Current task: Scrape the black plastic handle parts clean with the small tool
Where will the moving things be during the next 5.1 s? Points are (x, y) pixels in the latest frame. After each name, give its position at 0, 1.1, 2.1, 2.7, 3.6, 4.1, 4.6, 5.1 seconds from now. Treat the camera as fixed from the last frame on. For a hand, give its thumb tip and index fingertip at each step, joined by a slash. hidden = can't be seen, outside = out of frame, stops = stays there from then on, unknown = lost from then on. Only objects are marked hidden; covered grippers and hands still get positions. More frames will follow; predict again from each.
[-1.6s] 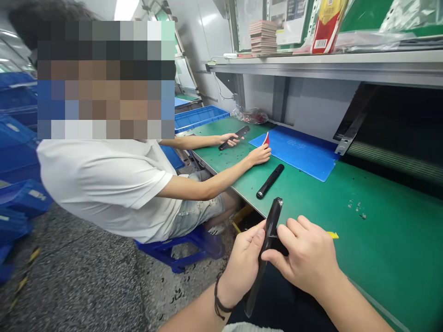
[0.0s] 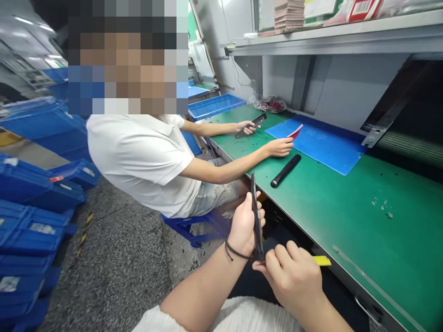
black plastic handle part: (257, 219) (262, 233) (264, 267) (268, 260) (276, 266) (277, 263) (276, 269) (277, 268)
small yellow scraping tool: (299, 262) (292, 278) (297, 262) (317, 269) (326, 252) (330, 252) (310, 252) (331, 252)
left hand: (250, 192)/(261, 194) (244, 206)/(229, 187) (272, 258)/(262, 259) (271, 242)/(270, 263) (280, 244)/(274, 270) (283, 233)/(281, 264) (281, 241)/(279, 267) (281, 241)/(280, 265)
right hand: (255, 270)/(274, 272) (275, 266)/(278, 271) (254, 296)/(278, 281) (264, 283)/(281, 271) (281, 258)/(300, 258) (287, 254)/(299, 254) (287, 260)/(293, 259) (289, 259)/(299, 263)

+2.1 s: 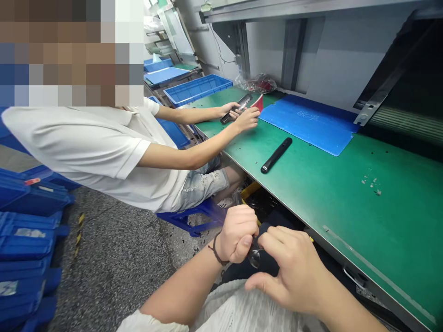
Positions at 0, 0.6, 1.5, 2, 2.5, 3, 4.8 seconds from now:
black plastic handle part: (255, 251) (258, 244) (266, 249) (267, 246) (265, 253) (267, 251) (268, 229)
small yellow scraping tool: (287, 243) (307, 248) (316, 232) (319, 232) (299, 234) (320, 232) (303, 236)
left hand: (262, 242)/(253, 244) (260, 227)/(262, 246) (269, 228)/(265, 252) (272, 217)/(272, 247) (269, 225)/(269, 249) (269, 225)/(270, 248) (268, 181)/(272, 209)
right hand: (243, 280)/(269, 262) (254, 267)/(272, 253) (269, 242)/(290, 240) (276, 238)/(290, 236) (273, 244)/(283, 241) (276, 243)/(289, 245) (269, 239)/(281, 241)

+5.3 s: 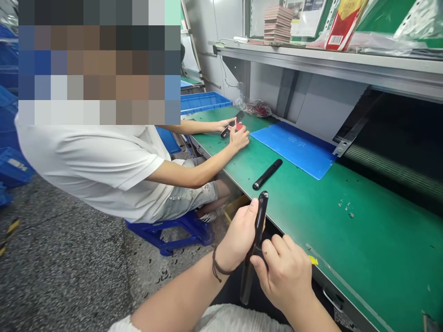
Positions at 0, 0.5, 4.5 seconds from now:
black plastic handle part: (254, 247) (245, 231) (252, 163)
small yellow scraping tool: (291, 257) (281, 265) hidden
left hand: (255, 196)/(257, 224) (245, 180)/(248, 205) (236, 124)/(250, 114)
right hand: (253, 258)/(266, 261) (232, 283)/(256, 276) unknown

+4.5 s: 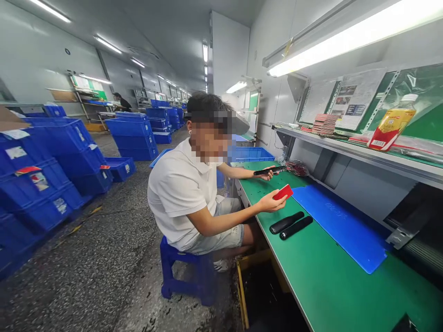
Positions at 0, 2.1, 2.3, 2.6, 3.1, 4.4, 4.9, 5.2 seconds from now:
black plastic handle part: hidden (272, 284) (274, 300) outside hidden (296, 315) (289, 299) (287, 290)
left hand: (283, 187)/(296, 181) (277, 261)/(284, 255) (281, 285)/(285, 261) (290, 320)/(300, 299) unknown

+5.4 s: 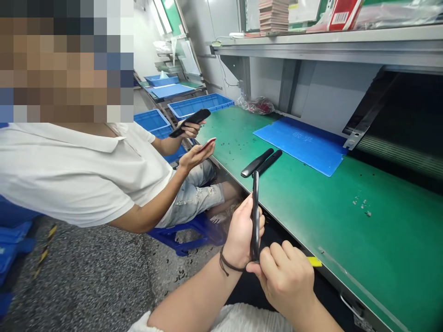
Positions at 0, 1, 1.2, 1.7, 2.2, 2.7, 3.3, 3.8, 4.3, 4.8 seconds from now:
black plastic handle part: (255, 218) (262, 223) (260, 246) (254, 265) (256, 265) (265, 256) (263, 274) (265, 279) (267, 270) (268, 261)
small yellow scraping tool: (294, 263) (292, 263) (284, 273) (289, 268) (300, 260) (315, 267) (307, 251) (322, 256) (309, 267) (301, 274)
left hand: (257, 193)/(257, 205) (227, 250)/(235, 237) (247, 251)/(255, 236) (255, 249)/(250, 257) (256, 246)/(253, 257) (262, 237)/(261, 262) (270, 246)/(269, 268) (274, 240)/(275, 266) (274, 224)/(271, 248) (270, 215)/(270, 241)
right hand: (250, 269)/(266, 265) (275, 254)/(274, 259) (265, 269)/(268, 271) (263, 285)/(272, 278) (250, 284)/(274, 282) (263, 265)/(279, 269) (275, 261)/(290, 256) (277, 259)/(291, 258) (265, 277)/(279, 268) (262, 280)/(275, 281)

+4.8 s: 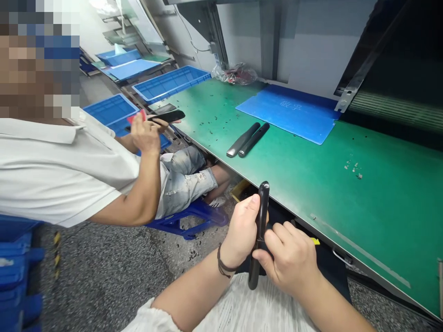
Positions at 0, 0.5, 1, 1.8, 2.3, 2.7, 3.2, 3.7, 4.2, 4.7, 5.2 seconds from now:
black plastic handle part: (260, 235) (243, 217) (236, 204) (248, 203) (255, 228) (259, 236) (263, 227) (258, 232) (259, 235) (259, 235) (268, 224)
small yellow scraping tool: (294, 242) (281, 247) (279, 237) (271, 237) (287, 239) (300, 233) (310, 232) (281, 231) (295, 234) (308, 242) (305, 232)
left hand: (258, 191)/(262, 216) (238, 169)/(244, 192) (214, 169)/(227, 181) (229, 192)/(222, 183) (253, 217)/(252, 226) (257, 221)/(252, 230) (259, 208)/(254, 225) (256, 214)/(256, 228) (256, 221)/(256, 231) (252, 218)/(254, 229) (267, 203)/(258, 226)
right hand: (254, 253)/(270, 251) (237, 272)/(260, 262) (247, 240)/(263, 252) (260, 229)/(259, 233) (271, 250)/(274, 247) (252, 258)/(278, 251) (262, 246)/(276, 237) (267, 249)/(273, 241) (259, 261)/(279, 253) (259, 262)/(274, 252) (272, 251)/(288, 237)

